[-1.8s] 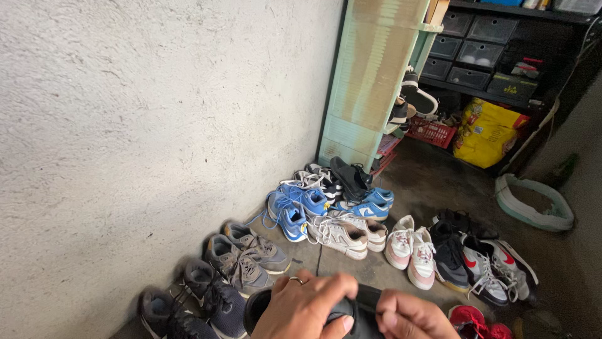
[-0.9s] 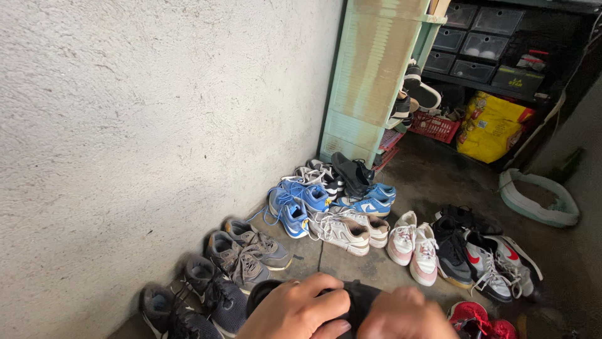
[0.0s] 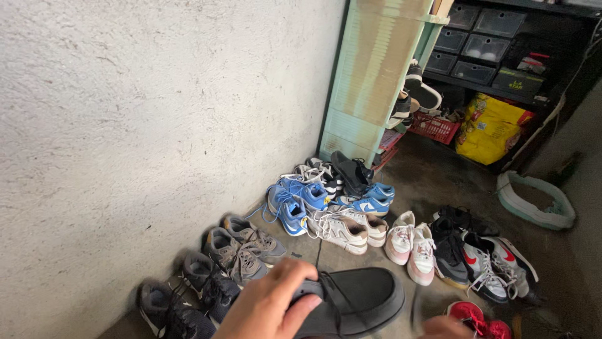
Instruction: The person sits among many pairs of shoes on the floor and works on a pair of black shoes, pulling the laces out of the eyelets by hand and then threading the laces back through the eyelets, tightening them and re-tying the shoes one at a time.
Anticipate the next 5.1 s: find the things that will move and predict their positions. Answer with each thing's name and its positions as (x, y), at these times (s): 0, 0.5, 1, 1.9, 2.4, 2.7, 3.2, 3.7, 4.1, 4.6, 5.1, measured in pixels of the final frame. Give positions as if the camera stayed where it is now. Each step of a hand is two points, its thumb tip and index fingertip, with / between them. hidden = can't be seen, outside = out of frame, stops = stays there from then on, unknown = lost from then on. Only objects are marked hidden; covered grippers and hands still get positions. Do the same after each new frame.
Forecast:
black leather shoe: (339, 301) (347, 316) (349, 312) (352, 318) (352, 319) (351, 323) (349, 323) (351, 323) (353, 327) (351, 323) (346, 319)
black shoelace: (334, 294) (378, 279) (394, 306) (365, 311) (366, 311) (363, 316) (361, 315) (361, 318) (363, 321) (359, 317) (358, 318)
left hand: (317, 299)/(309, 277) outside/(318, 313) (333, 325)/(339, 296) (340, 338)/(340, 315) (342, 335)/(347, 313) (342, 330)/(347, 309) (341, 326)/(345, 310) (337, 329)/(339, 307) (346, 326)/(341, 298) (341, 322)/(337, 299) (333, 317)/(333, 297)
right hand: (419, 334)/(413, 322) (570, 260)/(553, 242) (569, 335)/(537, 301) (379, 323)/(364, 313) (372, 316)/(365, 307) (373, 316)/(360, 310) (358, 307)/(353, 310) (351, 306)/(344, 309) (357, 299)/(352, 300) (354, 303)/(346, 301) (348, 303)/(341, 300)

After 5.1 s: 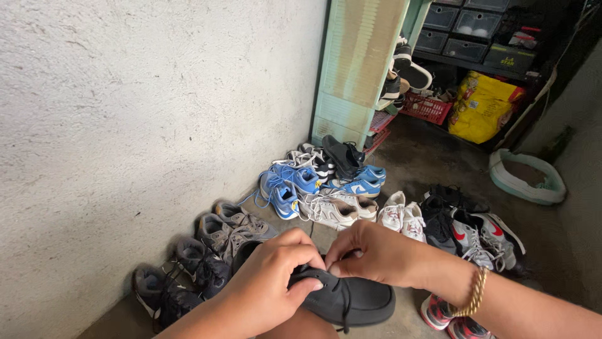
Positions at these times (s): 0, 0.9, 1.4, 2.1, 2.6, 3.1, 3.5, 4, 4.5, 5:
black leather shoe: (329, 290) (322, 285) (322, 282) (323, 287) (328, 293) (309, 241) (248, 225) (222, 212) stops
black shoelace: (342, 290) (338, 266) (335, 292) (340, 297) (338, 293) (308, 225) (246, 217) (214, 211) (213, 203) (237, 184)
left hand: (317, 288)/(317, 270) (322, 284)/(321, 263) (317, 303)/(307, 231) (321, 323)/(309, 266) (312, 307)/(311, 256) (291, 240)/(282, 235) (238, 227)/(221, 210) (196, 203)/(207, 202) (211, 195)/(197, 195) (198, 186)/(222, 187)
right hand: (333, 276)/(326, 274) (339, 306)/(343, 294) (439, 318)/(445, 301) (367, 328)/(366, 319) (352, 294)/(336, 283) (322, 227)/(321, 218) (259, 215)/(249, 209) (233, 208)/(230, 193) (236, 210)/(222, 198) (251, 175)/(252, 179)

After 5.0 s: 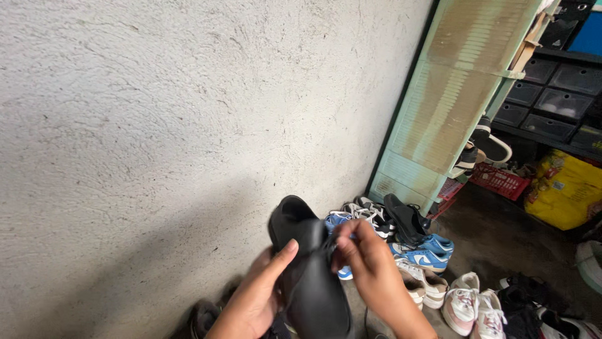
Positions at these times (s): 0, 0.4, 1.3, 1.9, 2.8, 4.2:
black leather shoe: (308, 268) (303, 278) (286, 274) (283, 271) (294, 264) (328, 302)
black shoelace: (325, 247) (317, 276) (299, 258) (304, 263) (298, 277) (348, 274)
left hand: (293, 244)/(305, 243) (306, 256)/(305, 262) (274, 241)/(287, 254) (284, 254)/(284, 246) (293, 273)/(289, 291) (317, 300)/(312, 288)
right hand: (339, 240)/(340, 244) (330, 279)/(330, 255) (391, 230)/(394, 236) (319, 271)/(302, 268) (312, 279)/(316, 292) (395, 218)/(377, 201)

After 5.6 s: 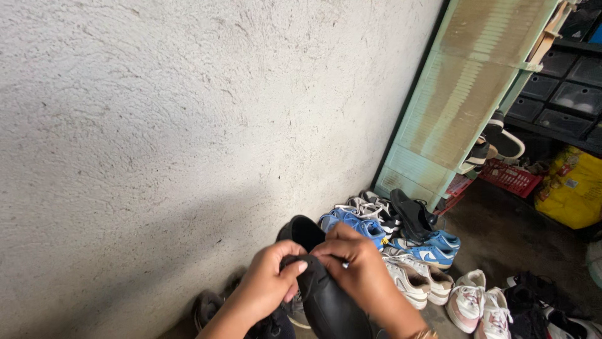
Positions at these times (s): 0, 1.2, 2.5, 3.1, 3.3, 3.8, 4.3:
black leather shoe: (320, 282) (305, 268) (297, 270) (298, 274) (305, 256) (338, 235) (320, 252)
black shoelace: (315, 268) (305, 251) (287, 278) (280, 254) (272, 256) (308, 229) (291, 247)
left hand: (306, 264)/(306, 262) (303, 251)/(300, 246) (282, 254)/(277, 250) (273, 246)/(278, 241) (263, 237)/(247, 227) (282, 254)/(278, 260) (258, 240)/(247, 222)
right hand: (318, 261)/(316, 254) (313, 256)/(317, 214) (281, 318)/(292, 323) (317, 270)/(318, 255) (320, 260)/(325, 243) (347, 243)/(364, 221) (333, 251)/(340, 230)

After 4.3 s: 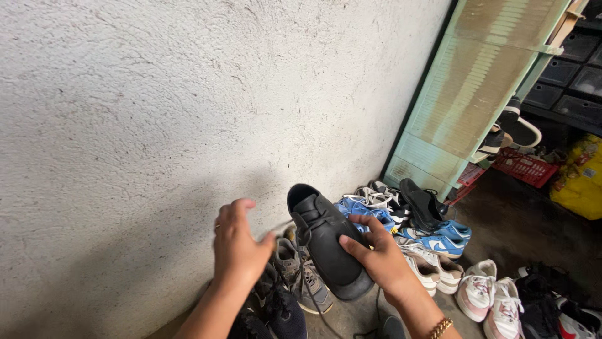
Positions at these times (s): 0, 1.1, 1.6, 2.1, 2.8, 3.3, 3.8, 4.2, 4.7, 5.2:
black leather shoe: (328, 241) (336, 240) (330, 251) (325, 248) (316, 267) (317, 262) (316, 263) (310, 266) (310, 273) (307, 288)
black shoelace: (299, 235) (284, 215) (253, 225) (297, 228) (307, 238) (325, 229) (318, 233) (312, 236) (313, 249) (339, 225)
left hand: (267, 229)/(255, 211) (257, 206)/(262, 202) (215, 197)/(227, 194) (289, 221)/(288, 223) (309, 228)/(308, 233) (321, 226)/(322, 214) (319, 237)/(315, 237) (313, 229)/(309, 228) (309, 236)/(309, 230) (289, 237)/(296, 230)
right hand: (341, 240)/(348, 219) (348, 239)/(354, 218) (341, 250)/(345, 227) (336, 248)/(342, 223) (318, 243)/(326, 217) (337, 233)/(332, 218) (332, 236)/(327, 217) (324, 239)/(325, 218) (320, 245)/(327, 241) (420, 209)/(410, 213)

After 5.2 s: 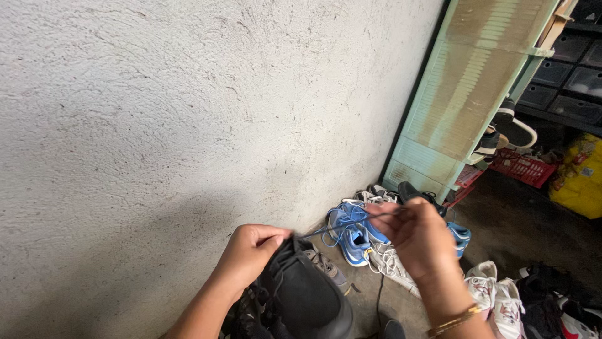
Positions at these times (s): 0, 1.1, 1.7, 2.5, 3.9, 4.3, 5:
black leather shoe: (303, 290) (307, 271) (300, 236) (314, 248) (315, 295) (317, 314) (315, 302)
black shoelace: (334, 227) (336, 259) (314, 255) (333, 251) (306, 262) (300, 272) (315, 244)
left hand: (284, 240)/(291, 232) (305, 237)/(289, 260) (281, 234)/(289, 248) (335, 281)/(325, 282) (301, 231)/(303, 256) (304, 258)/(303, 274) (312, 255)/(311, 252)
right hand: (414, 208)/(404, 212) (345, 230)/(335, 236) (344, 238)/(324, 231) (350, 230)/(342, 238) (309, 257)/(305, 264) (300, 283)/(297, 281) (318, 239)/(313, 229)

